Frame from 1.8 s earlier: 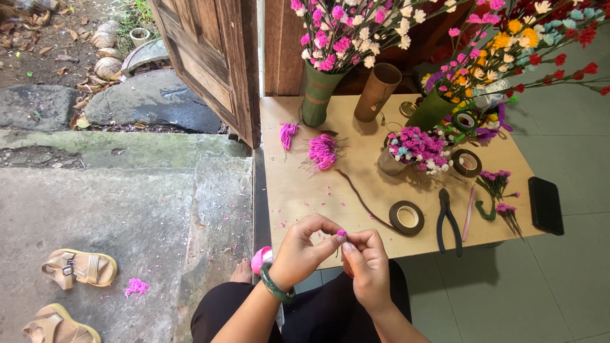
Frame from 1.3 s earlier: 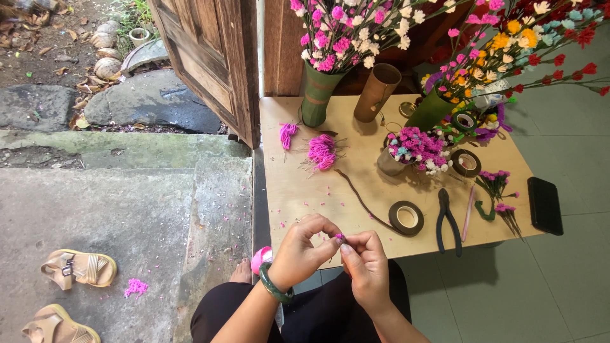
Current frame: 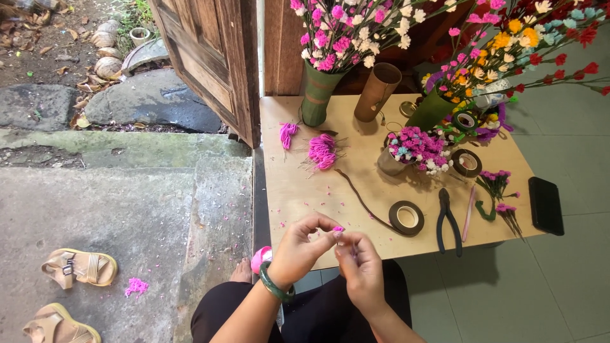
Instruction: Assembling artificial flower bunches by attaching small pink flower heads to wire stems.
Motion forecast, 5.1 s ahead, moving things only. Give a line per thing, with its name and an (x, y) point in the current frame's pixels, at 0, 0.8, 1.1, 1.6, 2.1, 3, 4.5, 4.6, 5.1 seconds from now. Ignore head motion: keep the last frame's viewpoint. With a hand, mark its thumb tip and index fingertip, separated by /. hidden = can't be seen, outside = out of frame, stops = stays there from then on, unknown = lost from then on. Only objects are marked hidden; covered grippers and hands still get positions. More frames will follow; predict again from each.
purple thread snips: hidden hidden hidden (358, 256) (357, 252) (347, 240) (356, 250) stops
left hand: (335, 237)/(337, 234) (339, 243)/(341, 240) (337, 244)/(338, 242) (338, 240)/(342, 238) (331, 230)/(333, 209) (334, 235)/(335, 234) (341, 244)/(345, 215) (342, 235)/(342, 209) (340, 235)/(344, 231)
right hand: (338, 251)/(336, 240) (347, 250)/(347, 243) (346, 252)/(346, 246) (340, 254)/(338, 253) (339, 249)/(341, 252) (349, 247)/(349, 238) (341, 248)/(342, 250) stops

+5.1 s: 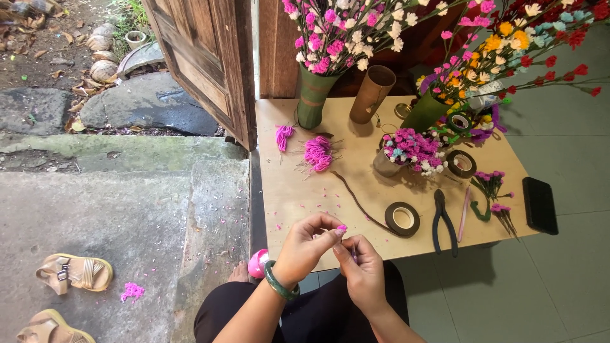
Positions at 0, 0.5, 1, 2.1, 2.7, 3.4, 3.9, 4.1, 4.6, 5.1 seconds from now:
small pink flower on a wire stem: (341, 230) (340, 232) (339, 236) (344, 229) (342, 228) (339, 234) (340, 238) (340, 239) (338, 241) (340, 246)
purple thread snips: (354, 254) hidden hidden (357, 253) (352, 251) (352, 241) (351, 242) (351, 243) (350, 244) (357, 254)
left hand: (337, 235)/(341, 232) (338, 236)/(340, 234) (336, 240)/(336, 238) (337, 238)/(343, 228) (337, 240)/(340, 231) (337, 241)/(341, 236) (338, 242)/(341, 242) (337, 242)/(340, 243) (336, 245)/(339, 245) (335, 250)/(339, 251)
right hand: (337, 249)/(339, 253) (349, 247)/(348, 240) (346, 247)/(344, 243) (341, 249)/(340, 250) (338, 248)/(339, 249) (352, 249)/(351, 238) (346, 253)/(345, 243) (345, 252)/(345, 243) (350, 253)/(350, 245) (349, 260)/(350, 251)

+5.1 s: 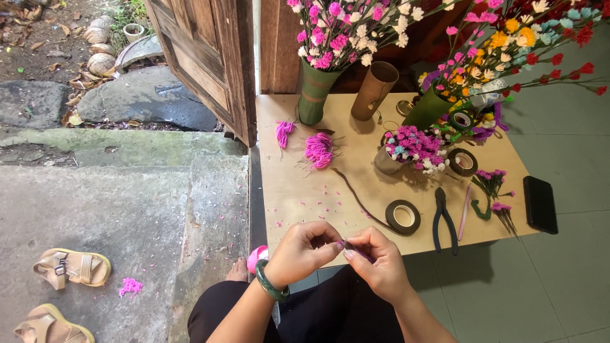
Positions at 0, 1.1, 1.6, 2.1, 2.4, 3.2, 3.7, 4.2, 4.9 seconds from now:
small pink flower on a wire stem: (340, 244) (336, 224) (340, 227) (338, 226) (336, 226) (336, 227) (339, 231) (339, 233) (340, 237)
purple thread snips: (357, 252) (350, 254) (353, 254) (352, 254) (350, 252) (345, 235) (348, 237) (348, 237) (358, 245)
left hand: (335, 248)/(338, 249) (335, 231)/(335, 214) (332, 237)/(335, 230) (335, 233)/(338, 229) (332, 233)/(339, 228) (332, 234)/(336, 230) (335, 236)/(339, 236) (335, 237)/(339, 237) (336, 244)/(338, 243)
right hand: (349, 257)/(350, 249) (330, 249)/(329, 246) (334, 251)/(332, 251) (331, 251)/(334, 254) (329, 248)/(331, 250) (345, 242)/(345, 233) (345, 243)/(346, 234) (347, 244)/(346, 234) (352, 251)/(350, 243)

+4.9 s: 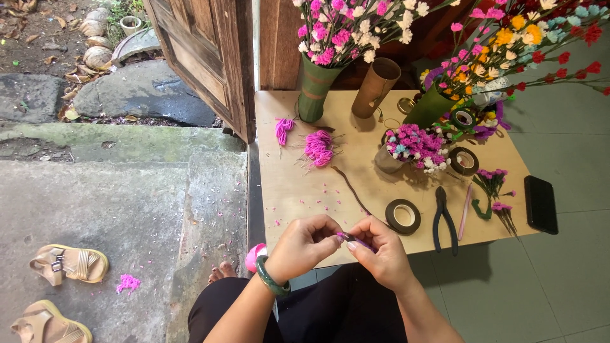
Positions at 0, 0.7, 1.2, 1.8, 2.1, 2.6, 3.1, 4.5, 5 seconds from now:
small pink flower on a wire stem: (340, 235) (340, 238) (342, 242) (340, 223) (338, 222) (339, 222) (333, 219) (323, 196) (330, 197)
left hand: (337, 242)/(339, 241) (336, 243)/(339, 243) (337, 247)/(341, 246) (338, 228)/(341, 222) (336, 228)/(335, 207) (334, 232)/(334, 225) (333, 233)/(332, 227) (322, 220)/(323, 211) (324, 222)/(326, 215)
right hand: (352, 249)/(351, 241) (351, 250)/(350, 243) (354, 252)/(353, 244) (347, 240)/(342, 238) (335, 243)/(341, 250) (335, 241)/(339, 247) (332, 242)/(330, 242) unknown

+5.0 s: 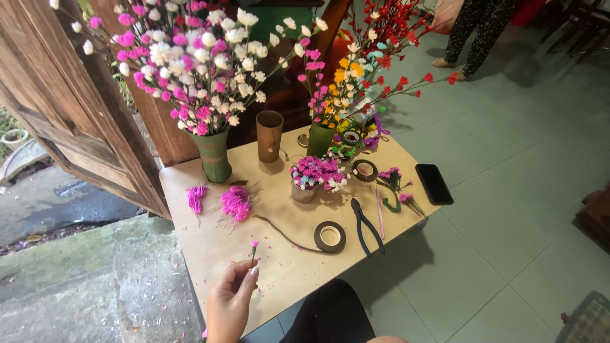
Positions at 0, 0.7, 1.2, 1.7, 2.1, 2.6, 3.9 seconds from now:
small pink flower on a wire stem: (254, 247) (248, 237) (284, 245) (312, 232) (325, 173) hidden hidden
purple thread snips: hidden (299, 266) (291, 261) (297, 255) stops
small light wooden table: (304, 212) (304, 212) (304, 212) (304, 212) (304, 212) (304, 212) (319, 203)
left hand: (255, 274)/(256, 265) (249, 266)/(255, 258) (278, 268)/(284, 262) (300, 265)/(285, 239) (303, 268)/(295, 246) (263, 258)/(257, 271) (204, 288)/(204, 291)

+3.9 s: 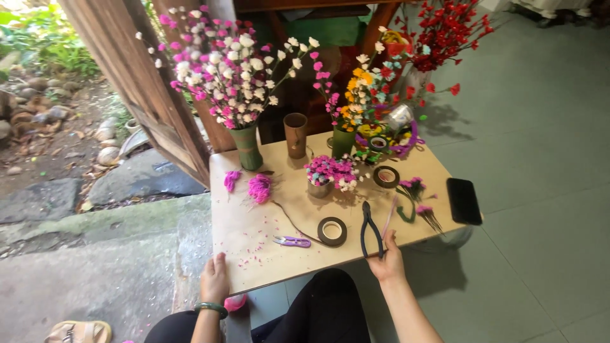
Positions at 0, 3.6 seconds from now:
small light wooden table: (334, 202) (338, 220)
left hand: (220, 255)/(222, 259) (237, 283)/(213, 294)
right hand: (394, 231)/(384, 229) (397, 266)/(382, 262)

